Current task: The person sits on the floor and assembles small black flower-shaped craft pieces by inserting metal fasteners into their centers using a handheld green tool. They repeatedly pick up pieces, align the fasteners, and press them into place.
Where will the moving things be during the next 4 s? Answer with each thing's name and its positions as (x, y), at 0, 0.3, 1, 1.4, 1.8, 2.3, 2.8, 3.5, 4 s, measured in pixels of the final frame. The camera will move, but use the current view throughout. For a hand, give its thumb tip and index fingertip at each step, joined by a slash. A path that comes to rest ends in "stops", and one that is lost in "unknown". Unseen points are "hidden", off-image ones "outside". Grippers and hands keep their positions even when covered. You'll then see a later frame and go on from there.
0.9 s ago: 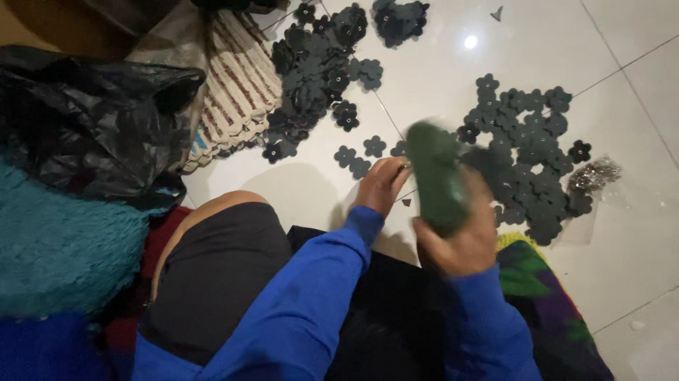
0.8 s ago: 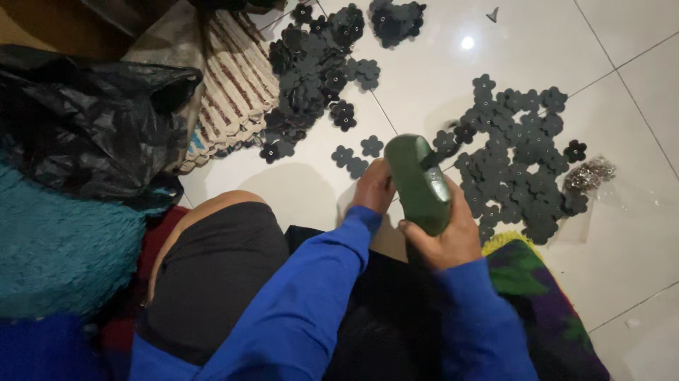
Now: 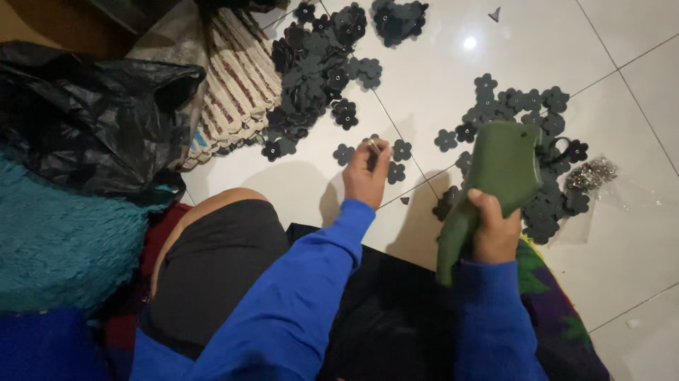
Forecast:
green plastic shoe last: (492, 190) (477, 192) (471, 194) (471, 194) (471, 194) (454, 188) (423, 179) (431, 180) (463, 180)
small metal setting punch: (373, 147) (351, 132) (350, 129) (344, 128) (349, 130) (384, 143) hidden hidden (400, 151)
left hand: (388, 153)/(386, 149) (368, 134)/(364, 129) (366, 129)/(362, 124) (360, 128)/(358, 123) (365, 131)/(362, 125) (391, 149)/(387, 140) (398, 163)/(400, 150) (405, 162)/(408, 151) (403, 157)/(398, 148)
right hand: (480, 194)/(486, 183) (469, 196)/(463, 187) (462, 196)/(460, 188) (462, 196)/(462, 188) (461, 197)/(460, 186) (436, 203)/(452, 184) (401, 216)/(448, 168) (413, 214)/(453, 177) (439, 203)/(457, 182)

